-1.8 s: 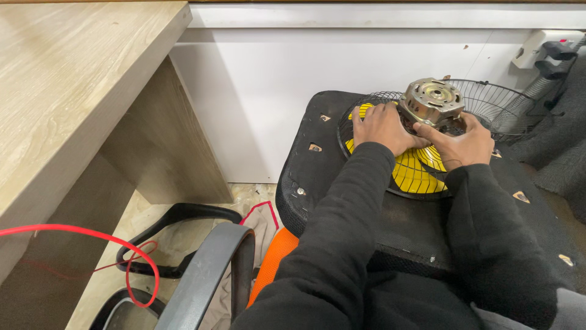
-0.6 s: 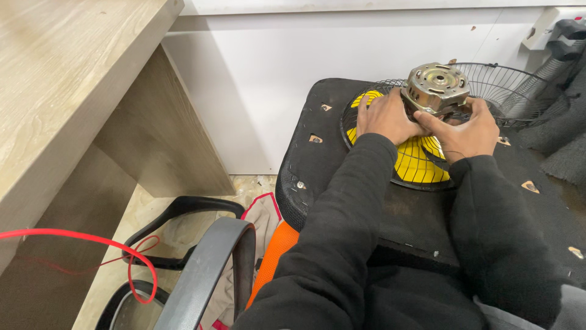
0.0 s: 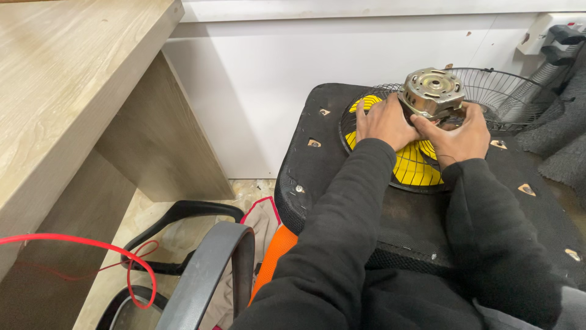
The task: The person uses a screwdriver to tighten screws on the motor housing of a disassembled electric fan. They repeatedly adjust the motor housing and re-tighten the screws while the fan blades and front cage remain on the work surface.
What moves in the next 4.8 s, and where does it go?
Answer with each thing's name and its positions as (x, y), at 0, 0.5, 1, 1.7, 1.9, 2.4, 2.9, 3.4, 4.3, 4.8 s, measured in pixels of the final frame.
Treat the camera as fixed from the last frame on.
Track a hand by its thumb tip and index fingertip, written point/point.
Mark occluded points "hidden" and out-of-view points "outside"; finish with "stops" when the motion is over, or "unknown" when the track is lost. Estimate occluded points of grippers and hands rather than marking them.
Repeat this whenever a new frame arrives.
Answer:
fan motor with yellow blades and wire cage: (425, 116) (425, 118) (424, 118) (427, 115) (428, 114) (431, 112) (430, 114) (412, 118) (376, 109) (375, 103)
left hand: (432, 131)/(395, 104) (424, 139)/(400, 102) (427, 140)/(394, 94) (433, 129)/(397, 92) (436, 132)/(399, 98) (439, 131)/(401, 100) (438, 131)/(401, 103) (425, 130)/(392, 107) (389, 119)/(351, 98) (389, 113)/(346, 98)
right hand: (417, 119)/(456, 108) (458, 114)/(459, 102) (437, 122)/(458, 100) (416, 113)/(456, 94) (419, 111)/(453, 98) (425, 109)/(453, 99) (423, 112)/(453, 97) (493, 130)/(490, 132) (393, 192)/(401, 173) (390, 180)/(388, 164)

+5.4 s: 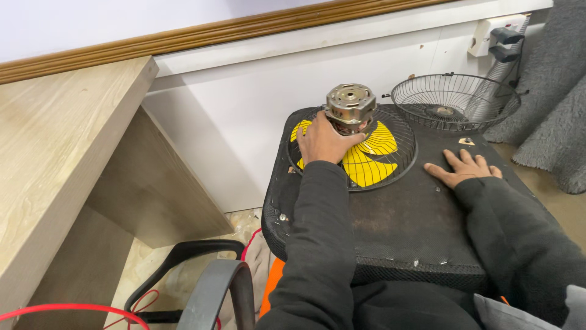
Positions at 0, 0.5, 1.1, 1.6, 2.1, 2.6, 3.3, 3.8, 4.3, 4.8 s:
fan motor with yellow blades and wire cage: (352, 127) (354, 127) (359, 127) (356, 127) (358, 125) (359, 126) (361, 127) (372, 131) (377, 133) (378, 132)
red and black screwdriver: hidden hidden hidden hidden (584, 129) (578, 140) (462, 128) (477, 136) (490, 111) (466, 88)
left hand: (365, 136)/(330, 118) (365, 138)/(330, 118) (370, 139)/(335, 117) (376, 129)/(329, 115) (377, 127)/(332, 114) (377, 128)/(334, 115) (377, 130)/(338, 116) (384, 134)/(353, 120) (391, 138)/(358, 120) (391, 140)/(358, 121)
right hand: (436, 187)/(425, 167) (405, 166)/(416, 149) (406, 171)/(406, 154) (405, 172)/(407, 152) (569, 150)/(550, 132) (570, 143)/(541, 148) (447, 136)/(445, 145) (463, 139)/(454, 147) (471, 125)/(456, 134) (447, 93)/(428, 109)

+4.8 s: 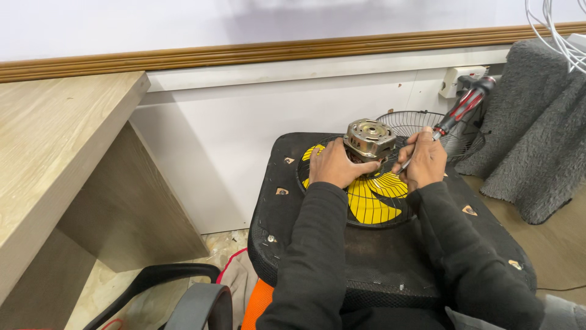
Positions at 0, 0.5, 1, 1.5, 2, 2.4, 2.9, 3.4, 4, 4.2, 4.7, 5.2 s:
red and black screwdriver: (445, 126) (433, 132) (451, 135) (417, 108) (416, 100) (410, 95) (433, 106) (432, 106) (429, 103) (427, 102) (410, 94) (409, 91)
left hand: (379, 168)/(348, 149) (376, 168)/(353, 142) (378, 167)/(346, 137) (381, 149)/(363, 117) (374, 150)/(370, 133) (374, 150)/(371, 139) (368, 157)/(366, 146) (367, 155)/(364, 146) (367, 155)/(364, 147) (366, 154)/(364, 147) (393, 145)/(385, 122) (393, 137)/(391, 133)
right hand: (429, 129)/(412, 142) (413, 143)/(404, 147) (421, 134)/(413, 138) (386, 125)/(382, 128) (386, 122)/(385, 125) (384, 124)/(386, 123) (396, 121)/(395, 124) (399, 120)/(394, 126) (397, 119)/(395, 124) (398, 120)/(396, 125) (387, 121)/(390, 123) (398, 116)/(391, 115)

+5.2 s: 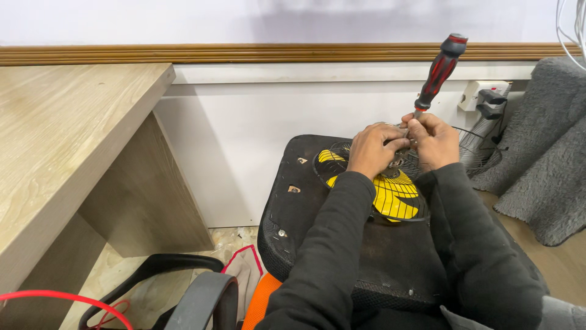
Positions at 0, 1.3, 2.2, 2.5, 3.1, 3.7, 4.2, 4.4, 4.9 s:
red and black screwdriver: (427, 97) (418, 98) (440, 101) (432, 96) (421, 96) (417, 97) (426, 97) stops
right hand: (413, 122)/(406, 120) (404, 122)/(404, 120) (421, 105)/(425, 104) (426, 106)/(427, 104) (418, 103)/(410, 101) (417, 107)/(417, 99) (412, 109)/(426, 104) (419, 106)/(412, 101) (420, 106)/(415, 101)

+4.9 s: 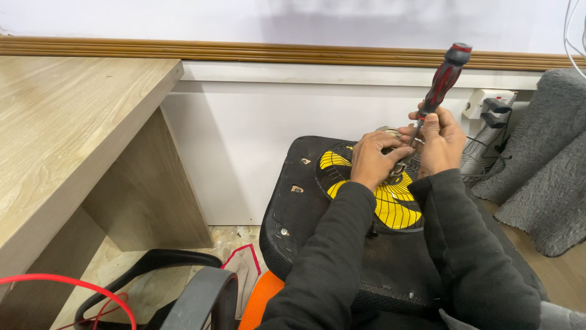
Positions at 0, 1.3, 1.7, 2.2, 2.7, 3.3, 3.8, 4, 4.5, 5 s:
right hand: (429, 113)/(423, 107) (415, 125)/(406, 127) (415, 130)/(416, 131) (413, 131)/(422, 127) (417, 129)/(408, 127) (419, 131)/(411, 129) (414, 134)/(418, 131) (413, 133)/(405, 129) (415, 132)/(417, 130) (414, 133)/(413, 133)

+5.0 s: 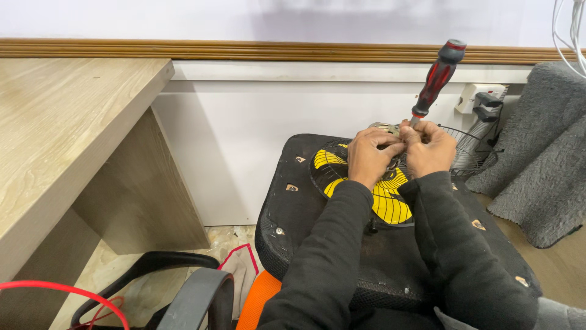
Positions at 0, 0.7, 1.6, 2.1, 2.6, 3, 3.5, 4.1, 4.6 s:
red and black screwdriver: (427, 99) (428, 100) (429, 101) (422, 99) (420, 100) (429, 104) (427, 100) (424, 101) (445, 108)
right hand: (406, 129)/(405, 129) (406, 129)/(413, 127) (407, 127)/(410, 129) (405, 129)/(412, 127) (407, 128)/(400, 125) (410, 127)/(403, 127) (407, 126)/(411, 128) (405, 129)/(402, 127) (422, 127)/(415, 130)

